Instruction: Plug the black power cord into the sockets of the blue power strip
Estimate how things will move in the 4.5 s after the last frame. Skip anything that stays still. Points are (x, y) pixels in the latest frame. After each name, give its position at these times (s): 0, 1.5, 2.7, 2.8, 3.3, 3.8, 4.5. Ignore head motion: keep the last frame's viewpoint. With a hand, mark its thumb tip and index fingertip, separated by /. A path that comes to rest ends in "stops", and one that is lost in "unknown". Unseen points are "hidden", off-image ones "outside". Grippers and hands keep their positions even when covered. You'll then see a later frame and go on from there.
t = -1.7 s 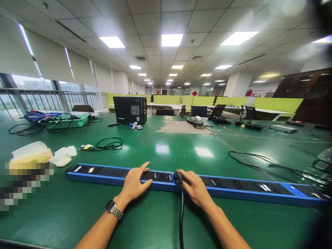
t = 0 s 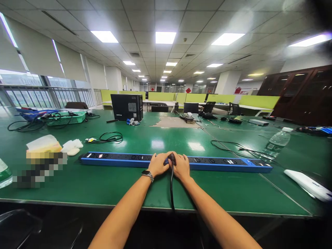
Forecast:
black power cord with plug: (172, 158) (168, 163) (167, 168) (165, 167) (135, 161) (139, 165) (162, 163)
left hand: (169, 163)/(172, 152) (158, 171)/(155, 162) (166, 171)/(170, 161) (166, 170)/(169, 162) (138, 162)/(138, 155) (141, 167)/(143, 161) (162, 165)/(165, 159)
right hand: (170, 159)/(171, 152) (165, 164)/(166, 163) (166, 171)/(166, 165) (166, 175)/(168, 164) (168, 175)/(172, 163) stops

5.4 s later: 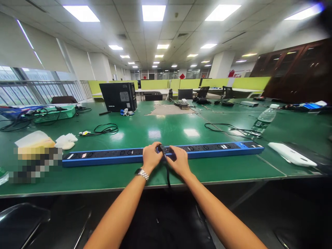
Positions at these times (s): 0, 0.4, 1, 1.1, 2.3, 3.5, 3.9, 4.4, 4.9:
black power cord with plug: (161, 148) (169, 151) (187, 147) (186, 148) (185, 146) (187, 148) (188, 149) (148, 137) (137, 151)
left hand: (161, 150)/(162, 145) (170, 153)/(170, 149) (167, 159)/(164, 149) (166, 159)/(164, 149) (169, 160)/(164, 147) (175, 154)/(178, 145) (186, 149)/(189, 147) (153, 138)/(152, 133) (141, 152)/(141, 148)
right hand: (167, 156)/(169, 147) (170, 158)/(170, 147) (191, 148)/(188, 144) (189, 149)/(186, 145) (187, 147)/(184, 143) (186, 155)/(189, 143) (188, 157)/(189, 146) (186, 156)/(190, 146) (172, 152)/(174, 145)

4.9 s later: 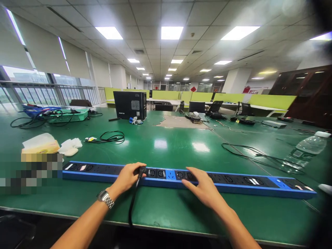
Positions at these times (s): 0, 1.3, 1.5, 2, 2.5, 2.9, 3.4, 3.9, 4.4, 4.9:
black power cord with plug: (142, 171) (174, 177) (174, 174) (206, 180) (203, 176) (178, 171) (169, 174) (191, 175) (205, 177) (198, 173)
left hand: (146, 174)/(147, 167) (170, 181)/(175, 169) (171, 177)/(178, 168) (201, 178)/(204, 172) (202, 179)/(202, 173) (157, 168)/(157, 161) (167, 177)/(171, 167) (187, 175)/(194, 169) (201, 177)/(206, 172) (197, 175)/(201, 168)
right hand: (184, 180)/(186, 169) (184, 180)/(189, 165) (195, 184)/(203, 172) (202, 183)/(204, 171) (202, 185)/(203, 170) (183, 176)/(182, 168) (172, 179)/(169, 173) (210, 180)/(208, 174) stops

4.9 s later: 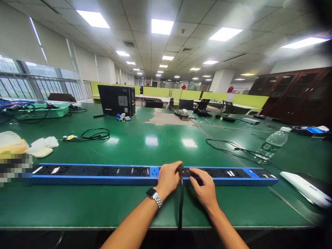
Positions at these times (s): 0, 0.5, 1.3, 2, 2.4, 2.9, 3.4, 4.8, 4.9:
black power cord with plug: (181, 169) (186, 173) (185, 172) (201, 96) (134, 165) (129, 167) (126, 172) (179, 167) (165, 168)
left hand: (180, 171)/(184, 164) (183, 172)/(187, 167) (158, 180)/(157, 161) (124, 180)/(121, 165) (123, 179)/(119, 159) (123, 180)/(120, 160) (128, 175)/(132, 167) (152, 180)/(149, 161) (150, 180)/(146, 163)
right hand: (191, 177)/(190, 171) (191, 177)/(189, 172) (182, 177)/(182, 167) (204, 91)/(190, 100) (129, 162)/(131, 166) (126, 168)/(130, 166) (160, 158)/(160, 153) (174, 170)/(174, 162) (163, 170)/(163, 164)

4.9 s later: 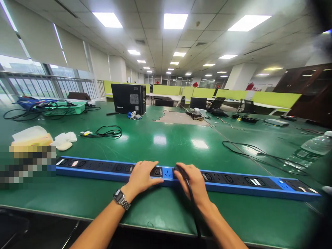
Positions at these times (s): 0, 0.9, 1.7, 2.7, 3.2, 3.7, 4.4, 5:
black power cord with plug: (179, 169) (175, 165) (171, 175) (132, 159) (132, 167) (143, 165) (174, 173) (203, 176)
left hand: (162, 180)/(158, 163) (164, 180)/(160, 167) (169, 177)/(175, 165) (135, 161)/(134, 156) (137, 170)/(138, 162) (147, 168)/(147, 161) (173, 176)/(176, 169) (181, 195)/(184, 191)
right hand: (177, 171)/(176, 165) (168, 163)/(171, 167) (178, 180)/(178, 167) (180, 178)/(180, 172) (180, 178)/(180, 172) (180, 177)/(180, 171) (175, 184)/(176, 169) (206, 173)/(205, 170)

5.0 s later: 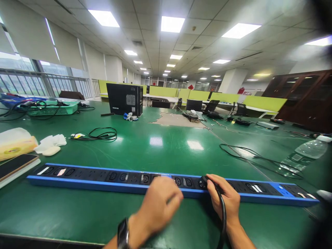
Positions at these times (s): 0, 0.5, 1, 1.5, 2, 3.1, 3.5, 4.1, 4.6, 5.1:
black power cord with plug: (204, 183) (208, 186) (205, 182) (207, 185) (136, 163) (170, 180) (197, 179) (204, 180) (206, 186) (177, 178)
right hand: (208, 180)/(206, 176) (203, 182)/(198, 177) (201, 183)/(200, 175) (204, 188)/(206, 175) (207, 184)/(205, 177) (184, 189)/(183, 177) (192, 183)/(192, 174) (199, 182)/(197, 175) (199, 193)/(205, 173) (199, 198)/(206, 177)

